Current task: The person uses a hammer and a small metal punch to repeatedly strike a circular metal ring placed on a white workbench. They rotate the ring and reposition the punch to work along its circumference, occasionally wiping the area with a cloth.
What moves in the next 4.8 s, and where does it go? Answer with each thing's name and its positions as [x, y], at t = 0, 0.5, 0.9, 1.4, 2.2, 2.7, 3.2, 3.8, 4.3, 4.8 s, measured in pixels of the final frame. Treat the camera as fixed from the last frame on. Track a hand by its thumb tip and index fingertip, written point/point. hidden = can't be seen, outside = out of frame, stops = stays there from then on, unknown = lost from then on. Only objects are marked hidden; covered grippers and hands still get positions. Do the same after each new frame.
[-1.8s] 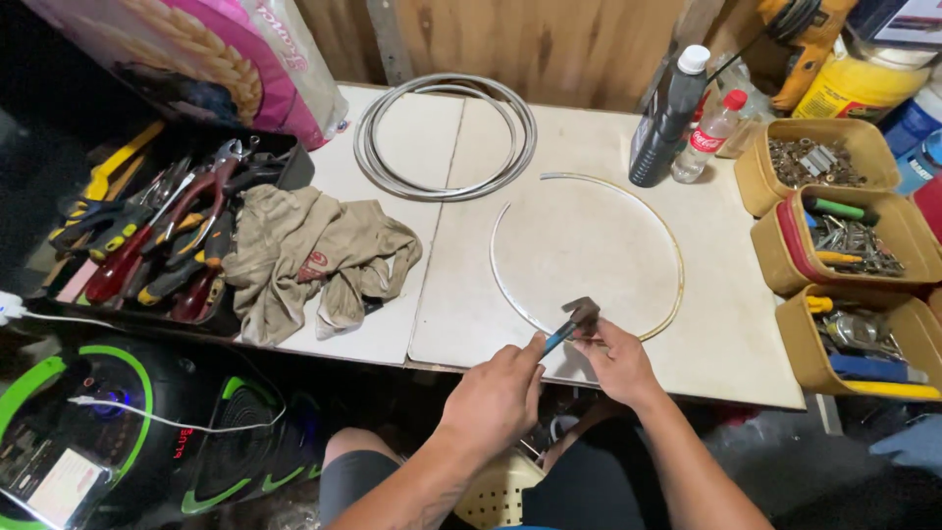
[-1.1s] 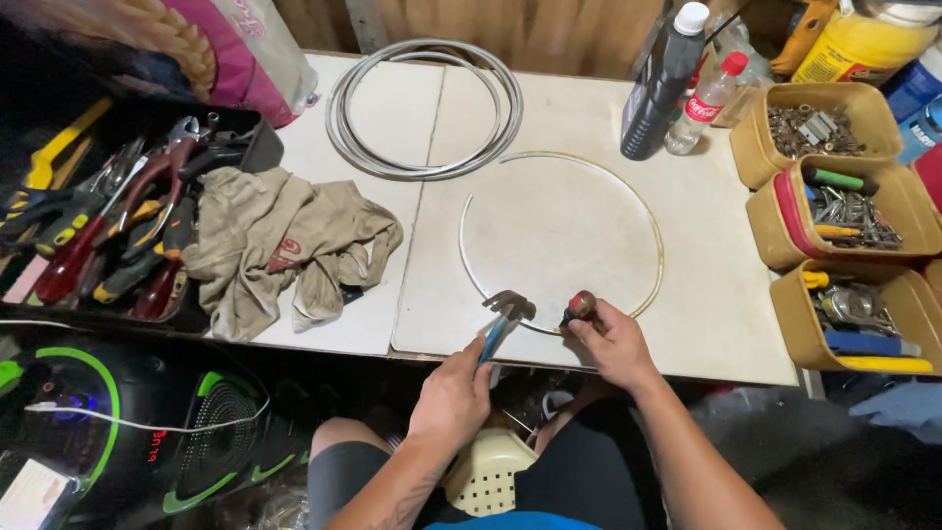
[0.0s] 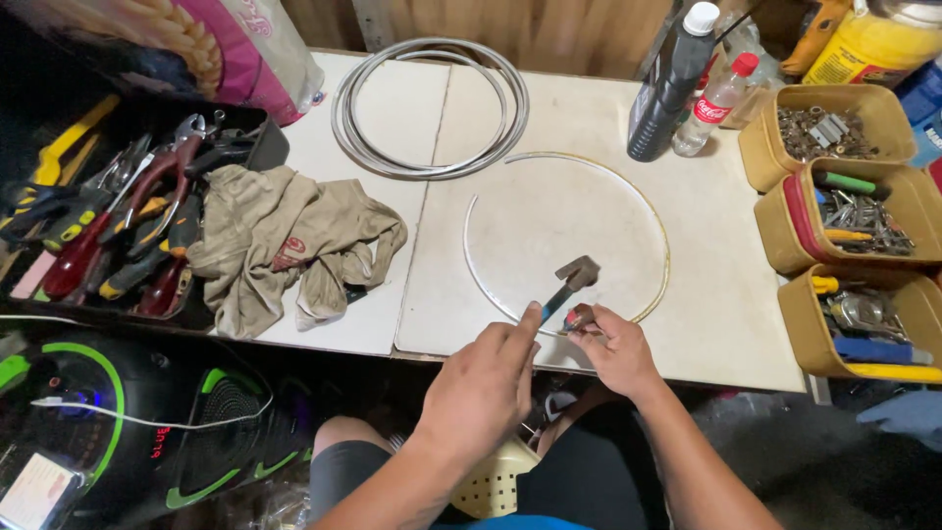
claw hammer with blue handle: [552, 305] [556, 323] [556, 320] [559, 323] [562, 331] [557, 331] [552, 325] [418, 309] stops
small punch with red-capped handle: [577, 318] [578, 320] [584, 312] [584, 317] [587, 325] [583, 321] [578, 319] [677, 303] [797, 343] [917, 452]
open silver and gold metal ring: [567, 244] [567, 244] [567, 244] [567, 244] [567, 244] [567, 244] [567, 244] [567, 244] [655, 183] [688, 227]
left hand: [530, 355]/[536, 307] [528, 378]/[536, 326] [537, 368]/[538, 322] [540, 371]/[542, 325] [541, 377]/[546, 330] [537, 375]/[542, 330] [531, 371]/[535, 326] [468, 326]/[467, 309] [533, 343]/[545, 313] [522, 340]/[540, 317]
right hand: [573, 335]/[570, 321] [569, 338]/[567, 325] [577, 329]/[577, 315] [573, 332]/[570, 321] [570, 334]/[569, 315] [569, 336]/[569, 327] [575, 336]/[568, 326] [653, 294]/[683, 285] [761, 321]/[797, 314] [857, 387]/[844, 427]

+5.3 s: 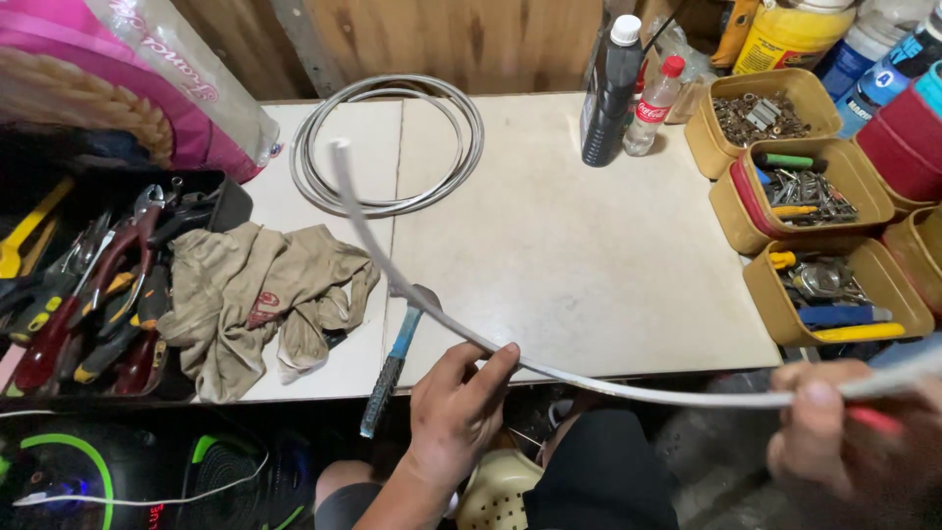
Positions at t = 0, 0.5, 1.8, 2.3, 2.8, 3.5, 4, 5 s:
claw hammer with blue handle: [400, 346] [400, 346] [412, 325] [410, 329] [413, 330] [414, 327] [413, 327] [503, 305]
small punch with red-capped handle: [874, 424] [692, 348] [546, 307] [551, 309] [547, 299] [544, 308] [540, 308] [552, 311]
open silver and gold metal ring: [648, 243] [572, 269] [586, 263] stops
left hand: [504, 367]/[510, 345] [488, 339]/[491, 312] [442, 335]/[431, 307] [420, 359]/[409, 324] [422, 357]/[411, 327] [421, 356]/[411, 326] [420, 356]/[410, 324] [480, 334]/[481, 328]
right hand: [808, 383]/[789, 406] [662, 337]/[684, 334] [538, 316]/[543, 299] [540, 318]/[556, 305] [537, 310]/[549, 281] [531, 318]/[545, 298] [528, 318]/[543, 299] [538, 316]/[546, 303]

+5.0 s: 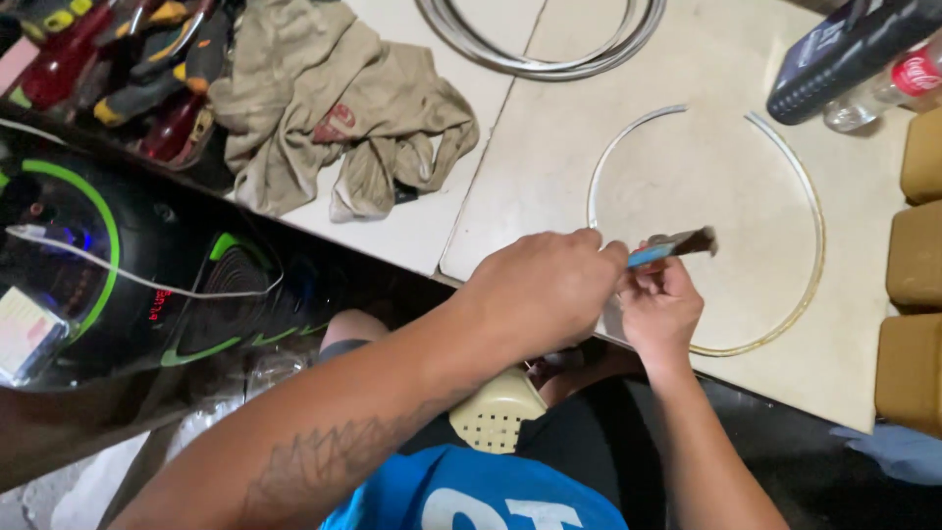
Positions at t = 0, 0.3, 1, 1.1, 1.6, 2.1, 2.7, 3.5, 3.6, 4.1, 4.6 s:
claw hammer with blue handle: [645, 256] [642, 260] [584, 236] [566, 240] [500, 222] stops
small punch with red-capped handle: [645, 269] [650, 268] [643, 257] [645, 255] [668, 255] [652, 256] [658, 263] [653, 261] [653, 261] [650, 262] [640, 267]
left hand: [604, 280]/[600, 270] [600, 281]/[603, 267] [568, 266]/[563, 237] [551, 271]/[546, 241] [485, 254]/[489, 219] stops
right hand: [625, 268]/[642, 258] [629, 264]/[637, 268] [614, 261]/[639, 243] [623, 259]/[646, 241] [652, 255]/[669, 240] [633, 259]/[655, 243] [639, 265]/[663, 250] [631, 267]/[654, 250] [625, 266]/[652, 250] [626, 269]/[651, 251] [614, 274]/[640, 254]

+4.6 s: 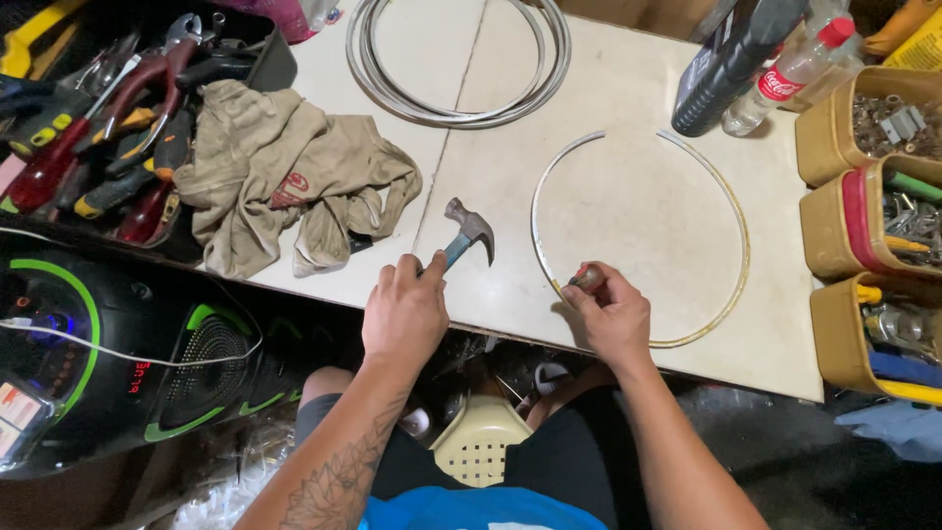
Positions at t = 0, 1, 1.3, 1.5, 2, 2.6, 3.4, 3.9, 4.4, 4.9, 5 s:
claw hammer with blue handle: [450, 256] [451, 256] [450, 255] [450, 256] [573, 284] [571, 290] [456, 276] [444, 274] [442, 275] [464, 271] [507, 267]
small punch with red-capped handle: [586, 280] [593, 280] [590, 281] [591, 280] [596, 285] [590, 287] [586, 266] [607, 279] [598, 280] stops
left hand: [439, 286]/[439, 255] [439, 286]/[440, 256] [438, 286]/[440, 256] [437, 284]/[439, 255] [548, 309]/[552, 281] [537, 319]/[548, 288] [444, 305]/[447, 274] [429, 306]/[431, 282] [429, 304]/[432, 280] [443, 306]/[453, 280] [506, 302]/[512, 263]
right hand: [564, 289]/[583, 268] [564, 288]/[586, 271] [565, 288]/[587, 272] [562, 288]/[585, 274] [567, 291]/[587, 289] [564, 291]/[580, 290] [576, 260]/[587, 252] [585, 286]/[602, 270] [576, 285]/[594, 274] stops

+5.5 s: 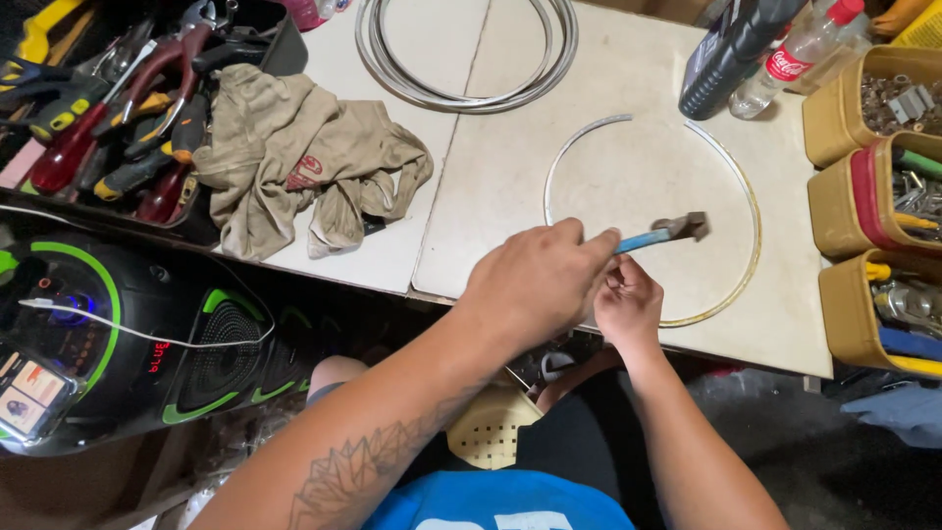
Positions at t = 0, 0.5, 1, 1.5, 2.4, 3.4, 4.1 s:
claw hammer with blue handle: [633, 243] [604, 238] [605, 243] [608, 256] [588, 248] [615, 245] [593, 228]
left hand: [604, 271]/[605, 249] [577, 259]/[579, 242] [577, 259]/[572, 254] [576, 276]/[574, 270] [559, 272]/[559, 256] [577, 272]/[580, 262] [563, 257]/[570, 236]
right hand: [610, 278]/[604, 275] [584, 267]/[602, 260] [587, 270]/[599, 262] [596, 278]/[601, 277] [581, 265]/[597, 258] [597, 272]/[603, 277] [590, 265]/[603, 257]

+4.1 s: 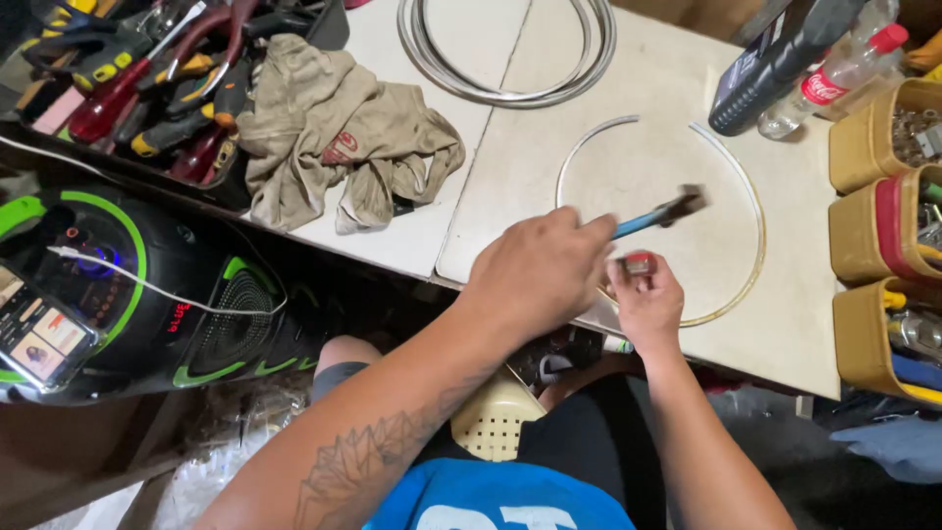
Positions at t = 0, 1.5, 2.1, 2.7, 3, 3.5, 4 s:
claw hammer with blue handle: [631, 227] [630, 264] [493, 239] [465, 241] stops
small punch with red-capped handle: [636, 265] [632, 279] [637, 279] [643, 282] [643, 284] [636, 282] [635, 283]
left hand: [602, 252]/[607, 233] [594, 277]/[596, 269] [474, 265]/[478, 240] [565, 292]/[581, 266] [577, 272]/[590, 258] [589, 268]/[578, 276] [606, 278]/[601, 280]
right hand: [610, 267]/[624, 261] [604, 278]/[613, 282] [613, 278]/[626, 270] [623, 285]/[632, 275] [624, 286]/[633, 276] [617, 286]/[629, 274] [615, 288]/[627, 274]

